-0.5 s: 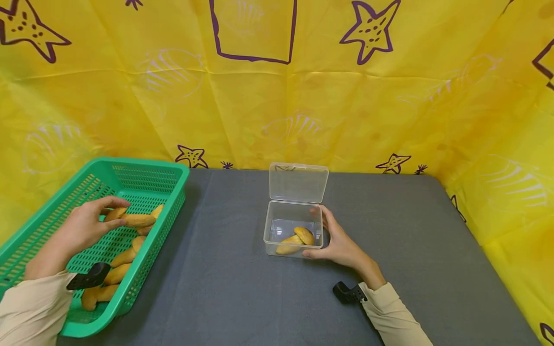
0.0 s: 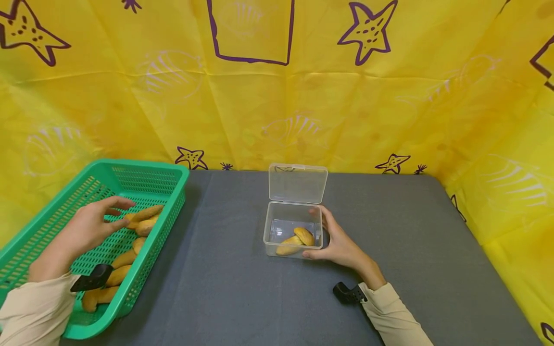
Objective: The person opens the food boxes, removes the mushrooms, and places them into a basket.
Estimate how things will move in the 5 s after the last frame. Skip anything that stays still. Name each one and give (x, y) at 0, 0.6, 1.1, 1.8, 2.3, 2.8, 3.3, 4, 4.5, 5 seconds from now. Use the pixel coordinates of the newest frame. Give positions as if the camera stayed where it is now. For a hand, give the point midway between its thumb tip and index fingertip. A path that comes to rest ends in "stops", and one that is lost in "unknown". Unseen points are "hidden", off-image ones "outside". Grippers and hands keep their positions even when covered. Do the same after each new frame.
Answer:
left hand: (127, 214) (150, 201) (176, 197) (214, 198) (246, 204) (267, 212) (288, 221) (301, 234) (302, 236) (303, 242)

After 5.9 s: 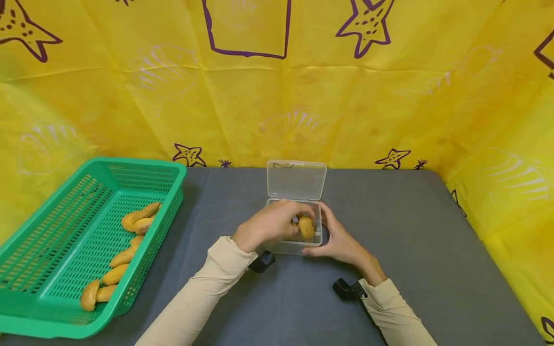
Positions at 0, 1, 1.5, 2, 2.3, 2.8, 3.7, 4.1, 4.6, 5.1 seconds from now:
yellow-brown mushroom: (303, 228) (276, 205) (242, 197) (213, 197) (194, 193) (172, 193) (149, 202) (139, 208) (133, 224) (133, 229)
left hand: (302, 226) (274, 205) (239, 195) (210, 197) (189, 192) (167, 190) (143, 203) (132, 208) (127, 225) (120, 225)

